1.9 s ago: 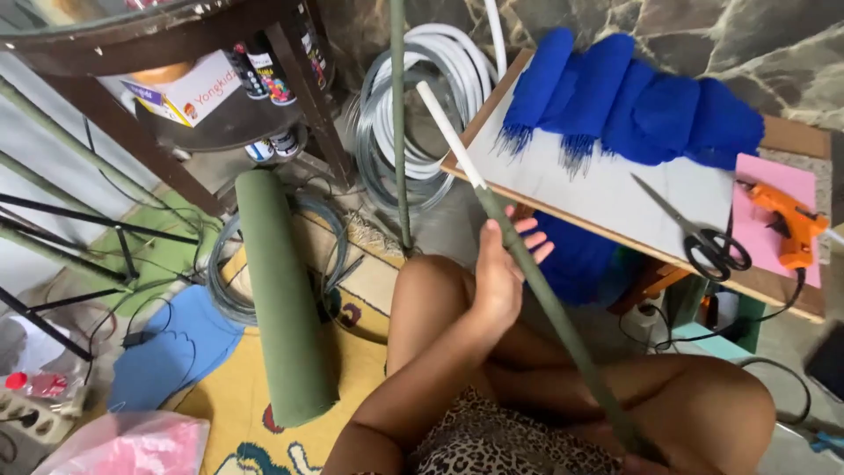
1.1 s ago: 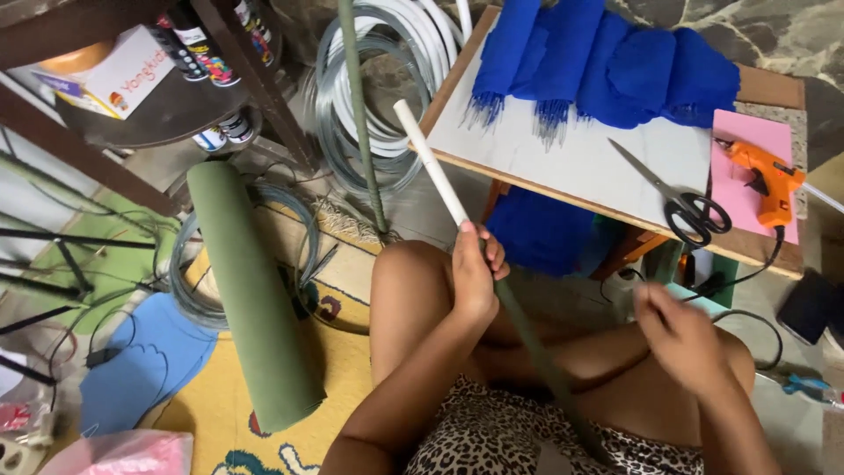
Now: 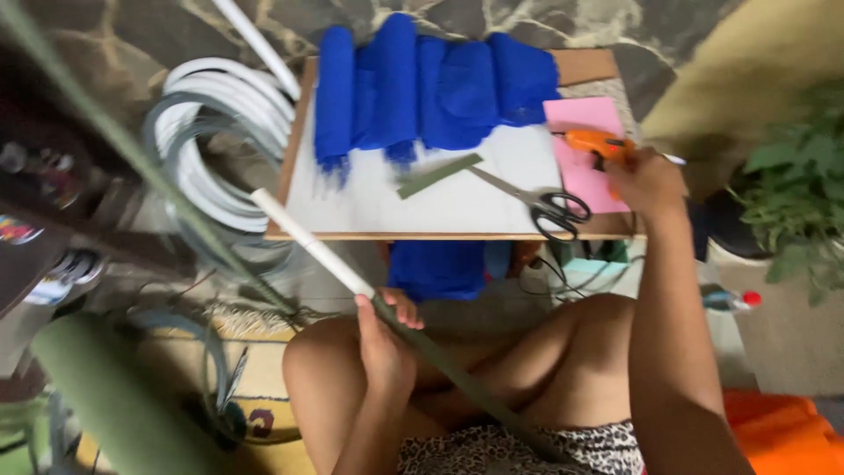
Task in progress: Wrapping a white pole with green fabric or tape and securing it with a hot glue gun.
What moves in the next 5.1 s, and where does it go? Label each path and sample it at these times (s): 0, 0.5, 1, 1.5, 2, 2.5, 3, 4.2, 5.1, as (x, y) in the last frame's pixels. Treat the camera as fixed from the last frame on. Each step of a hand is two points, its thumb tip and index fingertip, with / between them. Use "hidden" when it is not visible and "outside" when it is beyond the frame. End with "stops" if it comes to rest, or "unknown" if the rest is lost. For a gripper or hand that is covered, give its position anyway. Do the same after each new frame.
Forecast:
white pole partly wrapped in green: (411, 336) (409, 324) (403, 318) (396, 318) (395, 318) (396, 314) (392, 316) (388, 319) (394, 310)
orange hot glue gun: (604, 146) (620, 107) (509, 243) (458, 268) (456, 266) (455, 265) (458, 263) (488, 246) (459, 266)
left hand: (353, 298)/(391, 303) (366, 296)/(398, 296) (364, 299)/(402, 296) (364, 304)/(401, 282) (364, 304)/(400, 280) (369, 306)/(400, 280) (369, 307)/(402, 279) (368, 311)/(401, 311) (381, 311)/(392, 299)
right hand: (612, 168)/(631, 175) (628, 135)/(637, 130) (522, 273)/(505, 243) (472, 287)/(458, 271) (470, 284)/(459, 264) (468, 282)/(457, 263) (473, 280)/(461, 265) (504, 263)/(492, 251) (473, 285)/(461, 268)

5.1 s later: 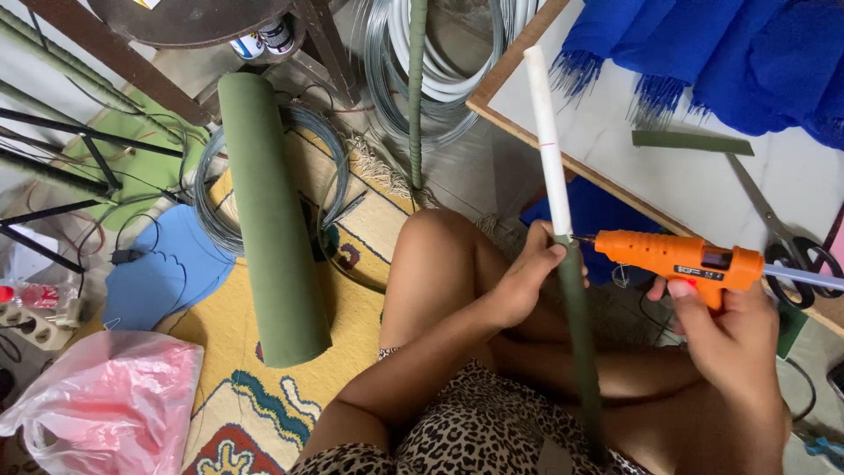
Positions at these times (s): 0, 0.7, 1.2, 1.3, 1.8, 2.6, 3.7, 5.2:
left hand: (556, 248)/(569, 243) (568, 263)/(555, 248) (571, 265)/(556, 254) (569, 264)/(556, 255) (567, 263)/(559, 257) (556, 257)/(560, 253) (554, 259)/(560, 257) (549, 255)/(555, 258)
right hand: (678, 287)/(678, 262) (684, 294)/(688, 281) (685, 298)/(703, 279) (684, 294)/(703, 275) (687, 305)/(707, 291) (682, 304)/(690, 297) (685, 299)/(685, 289) (682, 298)/(683, 276)

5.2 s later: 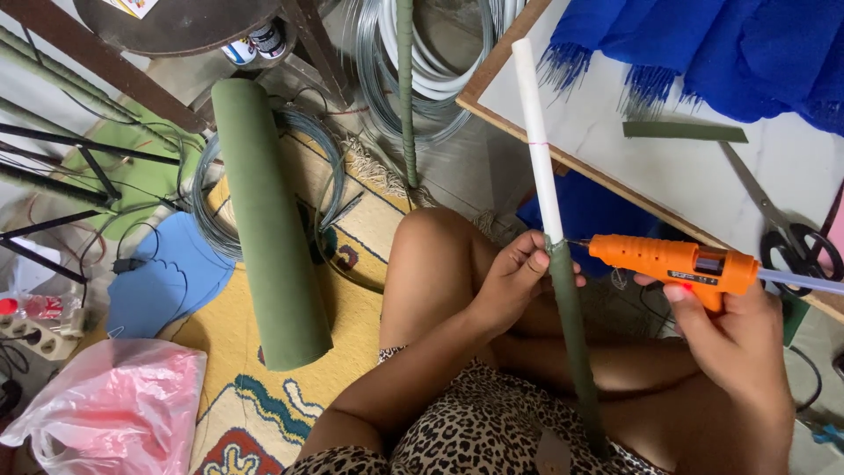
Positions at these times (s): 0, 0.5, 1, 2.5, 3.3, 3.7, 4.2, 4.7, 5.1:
white pole partly wrapped in green: (558, 252) (559, 253) (547, 266) (549, 262) (543, 264) stops
green fabric strip: (684, 131) (684, 131) (684, 131) (642, 138) (589, 194) (583, 227) (575, 233) stops
orange hot glue gun: (679, 264) (676, 263) outside outside hidden hidden hidden hidden hidden
left hand: (542, 254)/(549, 257) (543, 255)/(551, 257) (536, 253)/(536, 253) (539, 262)/(558, 259) (529, 256)/(566, 270) stops
right hand: (677, 294)/(677, 271) (670, 294)/(689, 274) outside (649, 133)/(661, 126) (599, 195)/(598, 184) (551, 240)/(547, 226) (539, 251)/(536, 240) stops

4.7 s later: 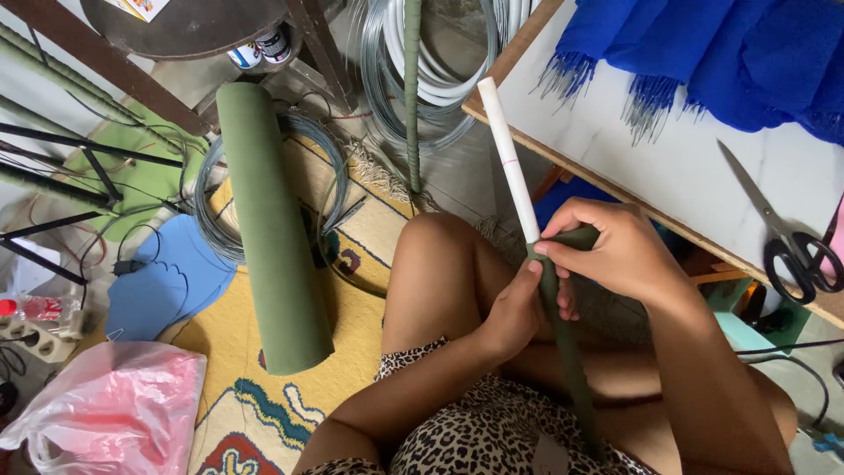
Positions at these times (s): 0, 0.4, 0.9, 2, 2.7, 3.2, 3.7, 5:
white pole partly wrapped in green: (541, 268) (540, 268) (538, 269) (541, 267) (548, 265) (548, 266) (562, 266) (557, 273)
green fabric strip: (578, 237) (576, 238) (576, 240) (551, 249) (552, 254) (549, 260) (509, 279) (502, 274)
right hand: (544, 254)/(540, 244) (545, 254)/(542, 240) (551, 246)/(544, 234) (538, 243)/(549, 231) (547, 242)/(544, 245) (534, 244)/(535, 252) (542, 262)/(531, 269) (548, 241)/(554, 232)

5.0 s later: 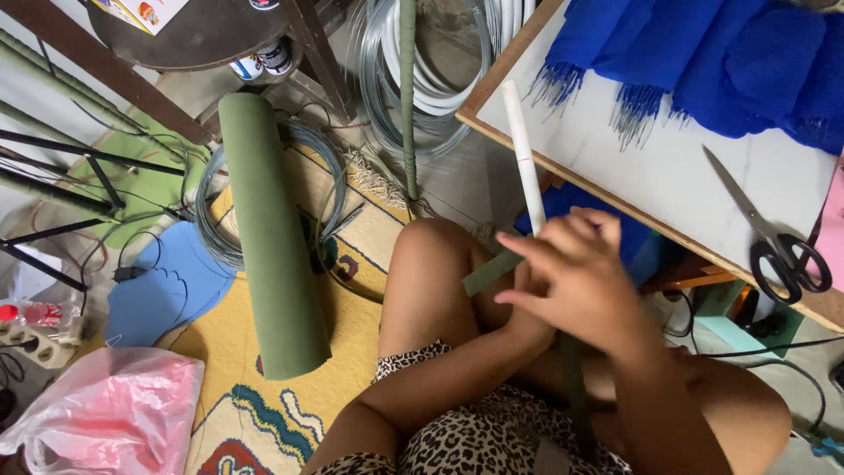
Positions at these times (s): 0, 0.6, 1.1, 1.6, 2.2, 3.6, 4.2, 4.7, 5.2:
green fabric strip: (494, 269) (559, 224) (555, 221) (523, 222) (573, 225) (556, 235) (586, 245) (593, 228) (565, 232)
left hand: (530, 255)/(536, 237) (543, 237)/(559, 246) (548, 240)/(562, 247) (558, 242)/(568, 263) (555, 244)/(566, 241) (541, 248)/(580, 260) (557, 245)/(576, 262) (557, 249)/(581, 244) (551, 253)/(587, 257)
right hand: (539, 239)/(545, 230) (552, 217)/(551, 215) (540, 223)/(542, 219) (510, 228)/(511, 220) (574, 226)/(579, 219) (568, 219)/(573, 222) (564, 254)/(570, 240) (612, 223)/(620, 213) (576, 213)/(578, 213)

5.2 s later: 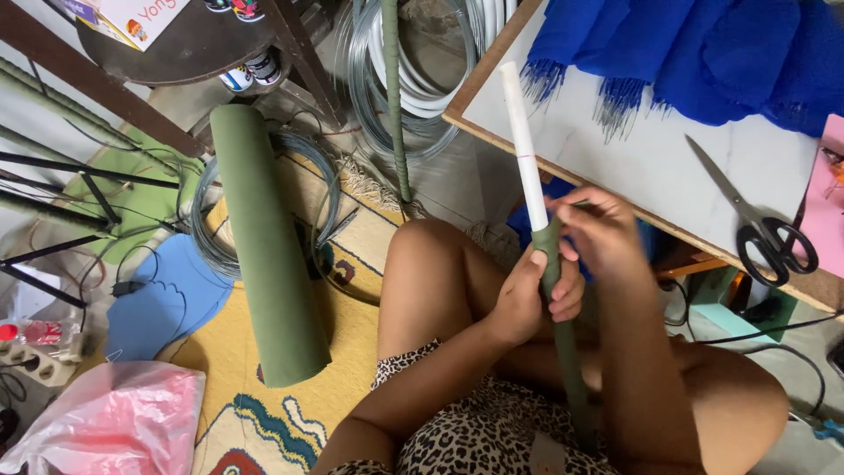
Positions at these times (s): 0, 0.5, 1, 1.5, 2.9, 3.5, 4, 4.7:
green fabric strip: (551, 228) (535, 234) (522, 232) (515, 234) (501, 231) (503, 220) (534, 201) (538, 203)
left hand: (537, 250)/(572, 252) (537, 249)/(578, 253) (541, 242)/(569, 260) (541, 249)/(561, 224) (527, 225)/(541, 247) (537, 228)/(541, 247) (555, 228)/(561, 232) (560, 224)/(564, 234)
right hand: (562, 208)/(563, 208) (573, 239)/(517, 221) (570, 212)/(525, 212) (565, 256)/(561, 234) (532, 240)/(535, 232) (502, 226)/(511, 214) (530, 211)/(533, 207) (538, 215)/(536, 206)

